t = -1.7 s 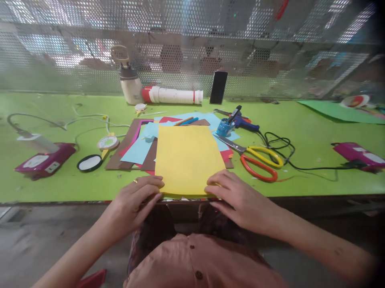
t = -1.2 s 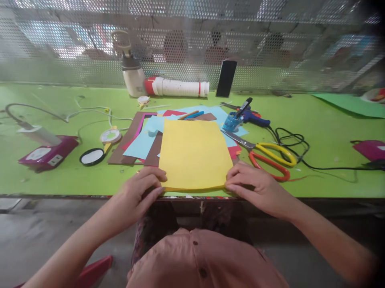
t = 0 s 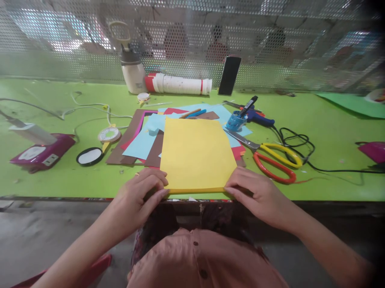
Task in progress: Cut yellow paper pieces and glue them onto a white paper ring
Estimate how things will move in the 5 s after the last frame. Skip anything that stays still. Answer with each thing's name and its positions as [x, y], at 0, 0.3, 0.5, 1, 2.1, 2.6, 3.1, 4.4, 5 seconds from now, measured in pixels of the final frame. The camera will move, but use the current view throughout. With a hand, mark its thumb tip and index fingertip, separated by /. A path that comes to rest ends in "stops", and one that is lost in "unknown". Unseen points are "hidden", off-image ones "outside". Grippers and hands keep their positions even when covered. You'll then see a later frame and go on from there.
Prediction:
left hand: [164, 189]/[163, 195] [165, 185]/[162, 191] [166, 186]/[160, 196] [160, 190]/[162, 197] [162, 182]/[163, 177] [162, 182]/[162, 179] [161, 184]/[162, 177] [161, 184]/[159, 183] [159, 184]/[158, 184]
right hand: [228, 187]/[231, 196] [228, 182]/[231, 190] [228, 182]/[233, 191] [233, 188]/[232, 194] [229, 178]/[236, 186] [234, 176]/[244, 188] [231, 179]/[239, 187] stops

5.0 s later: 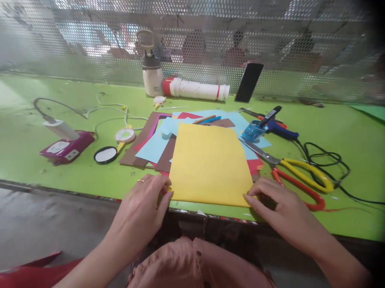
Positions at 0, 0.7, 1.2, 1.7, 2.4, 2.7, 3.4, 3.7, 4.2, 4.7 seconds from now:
left hand: [169, 192]/[168, 191] [171, 193]/[168, 196] [170, 192]/[169, 196] [169, 191]/[167, 192] [166, 200]/[181, 200] [173, 204]/[200, 199] [171, 206]/[201, 201] [170, 205]/[204, 200] [172, 205]/[206, 202] [174, 204]/[204, 200]
right hand: [247, 194]/[253, 203] [249, 195]/[255, 203] [248, 195]/[253, 204] [249, 196]/[253, 204] [249, 196]/[253, 203] [250, 195]/[254, 204] [254, 197]/[252, 200] [257, 196]/[250, 198] [258, 195]/[251, 198] [240, 214]/[225, 203]

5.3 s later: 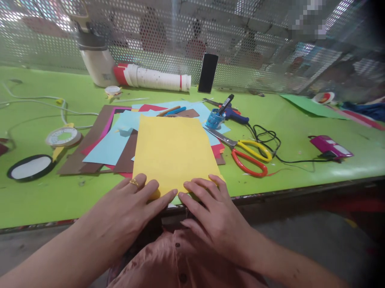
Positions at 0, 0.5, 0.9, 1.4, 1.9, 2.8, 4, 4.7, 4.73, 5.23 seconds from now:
left hand: [142, 205]/[174, 192] [141, 208]/[174, 193] [144, 207]/[175, 194] [143, 205]/[174, 193] [141, 205]/[175, 193] [170, 228]/[173, 201] [162, 241]/[166, 208] [138, 241]/[147, 211] stops
right hand: [186, 220]/[179, 196] [189, 217]/[182, 195] [202, 215]/[195, 193] [219, 209]/[213, 187] [228, 208]/[227, 185] [183, 222]/[177, 197] [188, 214]/[177, 196] [180, 216]/[163, 197] [180, 216]/[163, 197] [203, 211]/[200, 191]

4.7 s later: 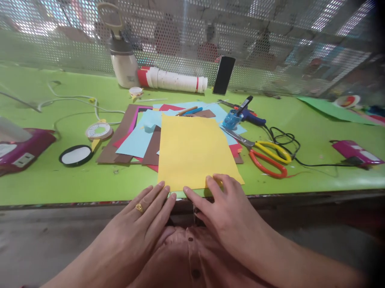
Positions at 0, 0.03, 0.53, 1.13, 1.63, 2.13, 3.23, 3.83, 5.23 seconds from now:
left hand: [166, 227]/[174, 200] [164, 226]/[174, 200] [165, 227]/[173, 200] [174, 194]/[178, 197] [173, 193]/[169, 200] [181, 189]/[180, 194] [187, 186]/[183, 193] [190, 182]/[183, 188] [182, 183]/[181, 190]
right hand: [201, 209]/[186, 189] [201, 208]/[186, 189] [225, 205]/[221, 186] [236, 189]/[236, 192] [244, 180]/[238, 187] [237, 182]/[230, 188] [231, 182]/[226, 185] [223, 180]/[225, 185] [219, 175]/[226, 179]

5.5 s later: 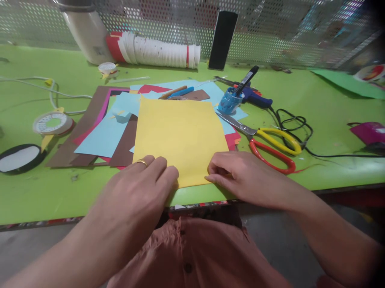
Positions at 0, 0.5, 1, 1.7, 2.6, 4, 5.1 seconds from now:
left hand: [161, 188]/[167, 194] [194, 211]/[202, 189] [211, 220]/[204, 185] [212, 215]/[207, 179] [213, 214]/[215, 181] [215, 212]/[206, 178] [213, 216]/[206, 185]
right hand: [209, 175]/[218, 180] [210, 175]/[217, 179] [224, 174]/[226, 179] [225, 171]/[233, 178] [228, 171]/[233, 177] [242, 197]/[225, 179] [254, 193]/[236, 174]

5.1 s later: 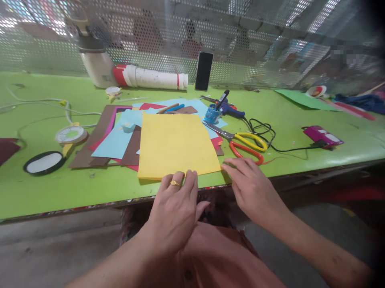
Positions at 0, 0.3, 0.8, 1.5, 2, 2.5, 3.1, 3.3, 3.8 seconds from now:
left hand: [205, 198]/[199, 175] [204, 198]/[198, 178] [155, 184]/[162, 177] [150, 178]/[147, 186] [150, 176]/[145, 184] [148, 175]/[143, 183] [148, 176]/[142, 183] [142, 175]/[140, 181] [164, 218]/[168, 194]
right hand: [233, 177]/[220, 165] [203, 173]/[190, 170] [200, 186]/[179, 178] [198, 185]/[180, 179] [197, 190]/[174, 181] [196, 192]/[173, 180] [197, 189]/[173, 179] [195, 189]/[173, 178] [190, 192]/[174, 179]

